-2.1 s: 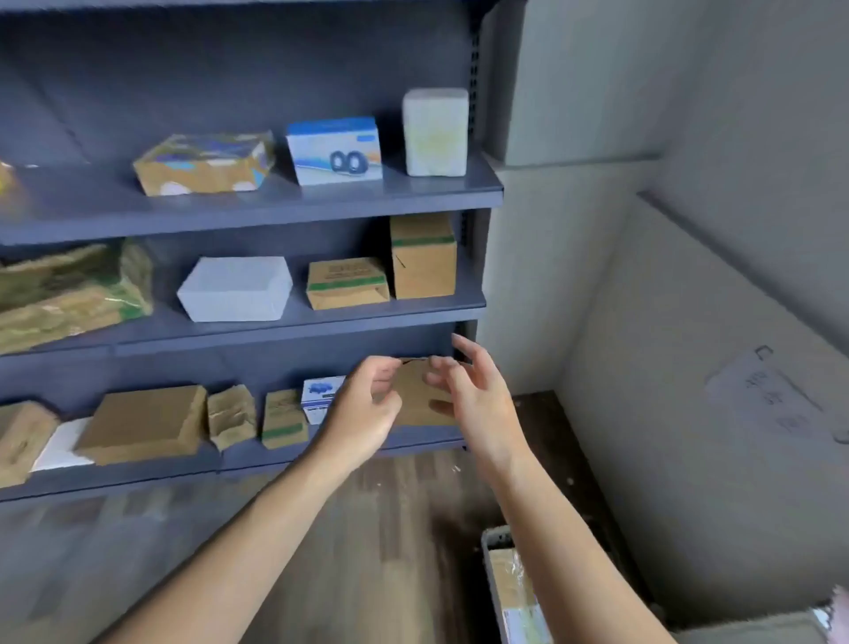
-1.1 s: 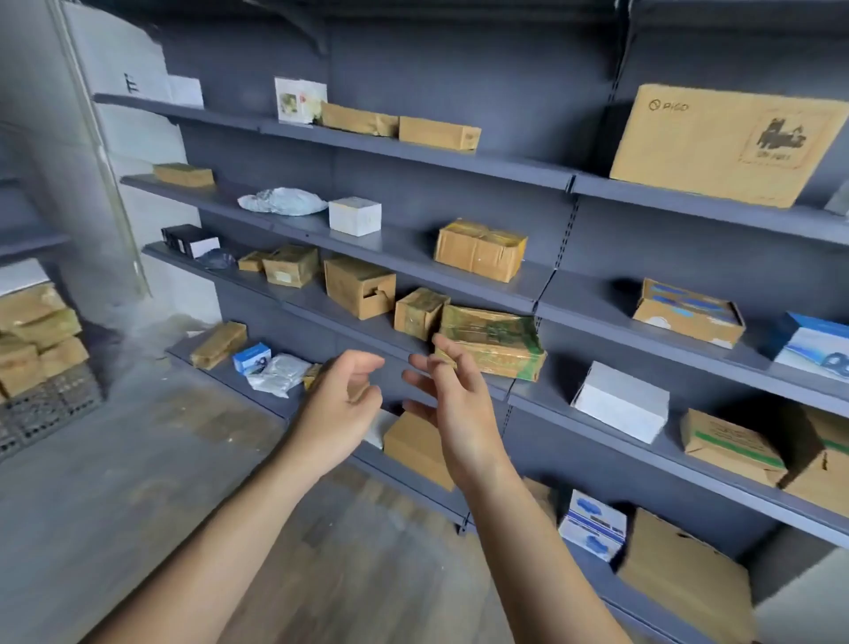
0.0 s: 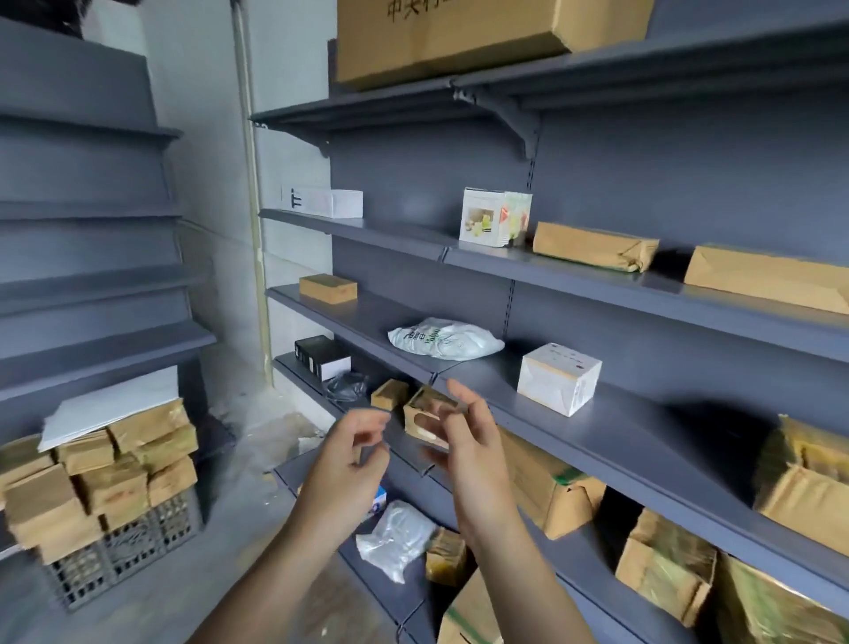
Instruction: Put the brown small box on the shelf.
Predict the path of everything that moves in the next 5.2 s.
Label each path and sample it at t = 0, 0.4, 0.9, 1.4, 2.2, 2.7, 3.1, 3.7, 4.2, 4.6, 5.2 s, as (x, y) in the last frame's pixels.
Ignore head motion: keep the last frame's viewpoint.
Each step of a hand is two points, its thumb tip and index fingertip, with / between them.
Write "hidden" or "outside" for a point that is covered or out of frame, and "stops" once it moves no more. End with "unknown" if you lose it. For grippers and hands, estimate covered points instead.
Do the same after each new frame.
small flat brown box with green stripe: (328, 288) (328, 288) (328, 288) (328, 288) (323, 284) (331, 280) (331, 276) (318, 265) (319, 267) (326, 274) (329, 269)
left hand: (379, 443)/(393, 417) (286, 327)/(297, 308) (267, 283)/(275, 271) (296, 270)/(301, 263) (307, 274)/(307, 279) (310, 281)/(310, 275) (312, 285)/(315, 271) (314, 272)/(318, 265) (313, 265)/(315, 265) (307, 267)/(314, 267) (316, 276)/(320, 266)
right hand: (444, 415)/(438, 383) (335, 309)/(335, 291) (308, 275)/(308, 263) (327, 272)/(328, 265) (332, 285)/(334, 292) (332, 282)/(346, 289) (324, 280)/(343, 284) (311, 273)/(323, 263) (310, 271)/(316, 270) (335, 287)/(349, 284) (324, 278)/(342, 283)

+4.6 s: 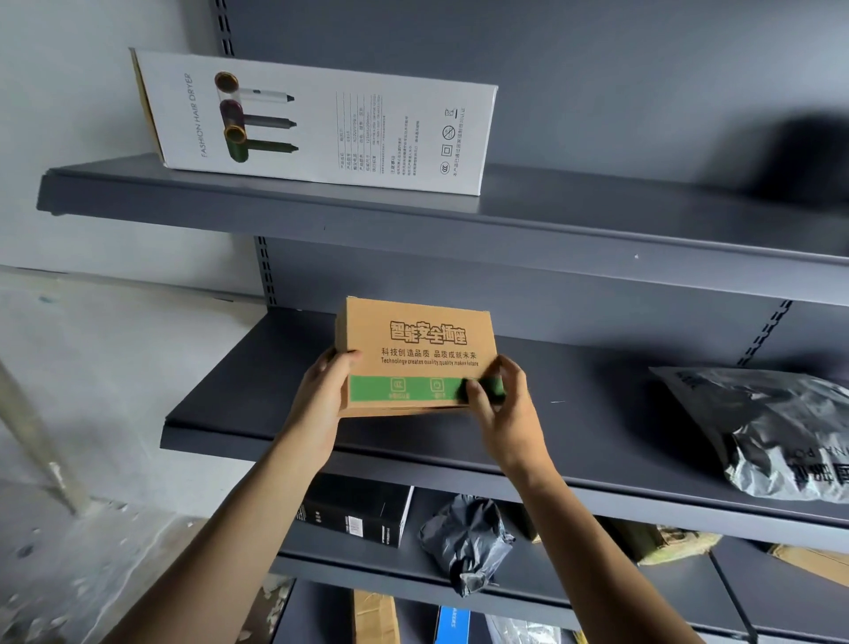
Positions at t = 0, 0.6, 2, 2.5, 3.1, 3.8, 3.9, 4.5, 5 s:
small flat brown box with green stripe: (418, 356) (428, 341) (439, 371) (451, 370) (452, 367) (383, 357) (374, 358) (347, 360) (347, 360)
left hand: (355, 354)/(371, 344) (384, 367)/(359, 327) (370, 352)/(380, 367) (381, 384)/(384, 365) (368, 403)/(377, 342) (324, 365)/(323, 354) (316, 373)/(318, 359) (344, 388)/(336, 348) (570, 459)/(576, 416)
right hand: (469, 385)/(487, 360) (469, 385)/(484, 367) (536, 363)/(507, 370) (501, 392)/(517, 358) (489, 410)/(522, 363) (440, 374)/(448, 366) (431, 376)/(442, 361) (432, 404)/(441, 383) (648, 465)/(643, 447)

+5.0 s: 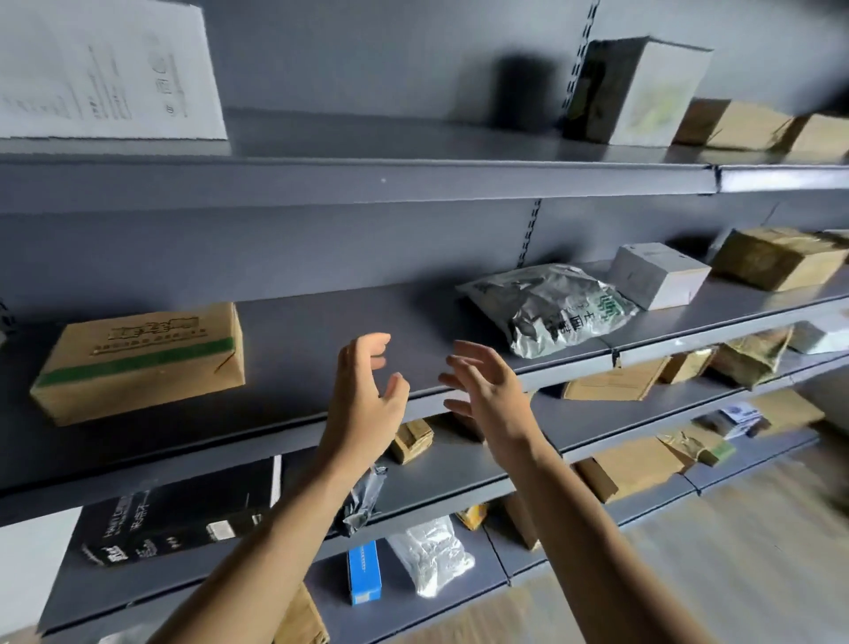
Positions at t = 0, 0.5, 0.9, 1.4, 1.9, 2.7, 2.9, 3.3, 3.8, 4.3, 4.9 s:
left hand: (394, 375)/(390, 337) (763, 401)/(767, 371) outside outside outside outside outside outside outside outside outside
right hand: (453, 359)/(448, 346) (820, 403)/(800, 388) outside outside outside outside outside outside outside outside outside

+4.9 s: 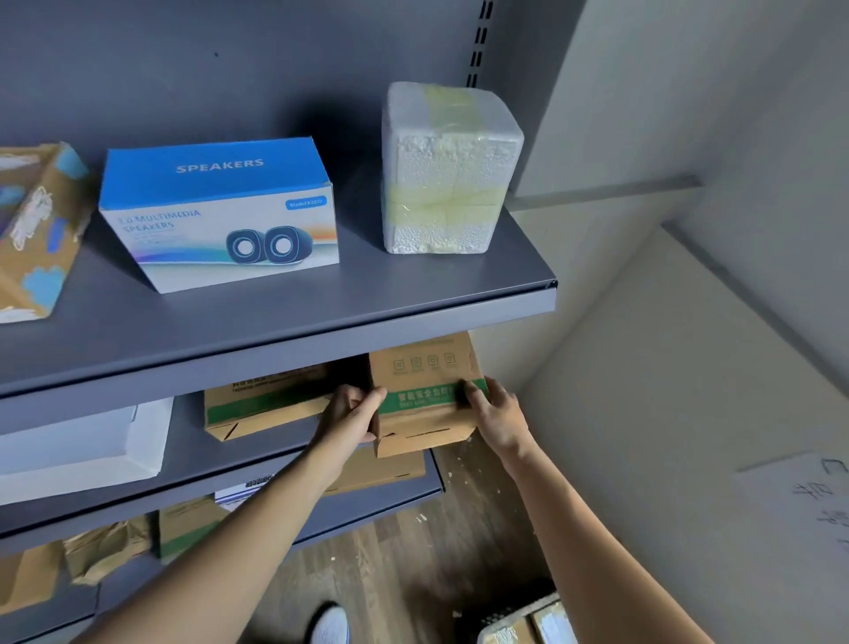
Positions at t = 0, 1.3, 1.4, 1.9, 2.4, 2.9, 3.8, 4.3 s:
tall brown box with green top and stripe: (423, 392) (457, 463) (456, 464) (479, 477) (517, 473) (488, 472) (529, 467) (518, 484)
left hand: (380, 387)/(370, 401) (441, 592)/(411, 510) (450, 605)/(418, 522) (459, 605)/(379, 483) outside/(443, 485) (481, 593)/(473, 562) outside/(476, 501) (498, 593)/(516, 547)
right hand: (459, 375)/(466, 382) (567, 469)/(531, 462) (582, 479)/(537, 434) (593, 513)/(566, 483) (672, 476)/(601, 479) (667, 551)/(584, 439) (656, 506)/(599, 461) (692, 534)/(623, 472)

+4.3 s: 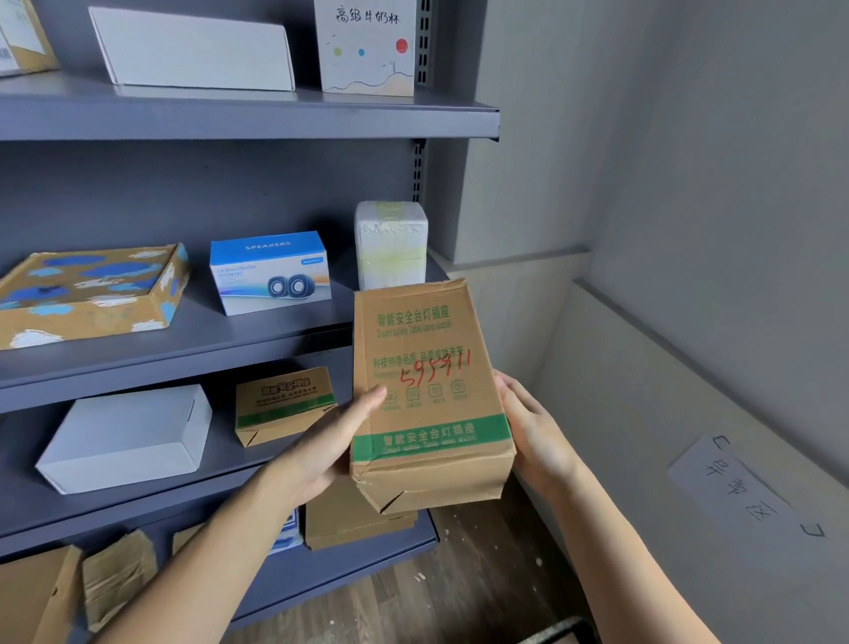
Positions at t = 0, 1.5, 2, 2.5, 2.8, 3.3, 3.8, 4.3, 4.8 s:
tall brown box with green top and stripe: (427, 394) (442, 415) (432, 400) (429, 371) (421, 393) (388, 449) (394, 439) (399, 407) (406, 390)
left hand: (389, 390)/(409, 395) (366, 423)/(373, 423) (402, 421)/(400, 405) (386, 434)/(365, 386) (379, 450)/(351, 396) (339, 466)/(337, 449) (353, 431)/(350, 425) (368, 406)/(345, 402) (372, 421)/(370, 415)
right hand: (487, 375)/(472, 369) (515, 350)/(476, 374) (496, 365)/(484, 349) (466, 422)/(492, 382) (451, 429)/(474, 384) (401, 450)/(418, 401) (409, 437)/(418, 399) (398, 429)/(404, 365) (387, 433)/(395, 387)

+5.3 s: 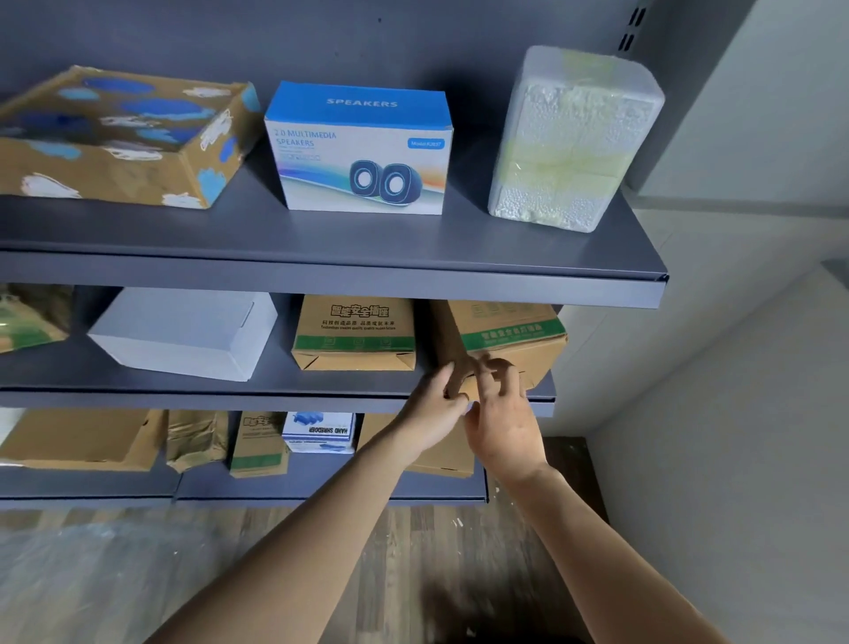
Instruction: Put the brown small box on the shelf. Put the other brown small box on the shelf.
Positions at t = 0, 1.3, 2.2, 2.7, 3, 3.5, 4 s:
small flat brown box with green stripe: (354, 332) (323, 375) (256, 467) (269, 486) (132, 473) (146, 425) (211, 403)
left hand: (468, 396)/(471, 358) (265, 413)/(238, 385) (249, 627)/(268, 458) (232, 592)/(215, 513) (55, 527)/(50, 483) (35, 454)/(79, 403) (2, 428)/(68, 409)
right hand: (478, 409)/(476, 362) (367, 396)/(391, 392) (275, 571)/(354, 473) (282, 578)/(299, 495) (140, 532)/(70, 464) (91, 532)/(83, 459) (329, 462)/(318, 435)

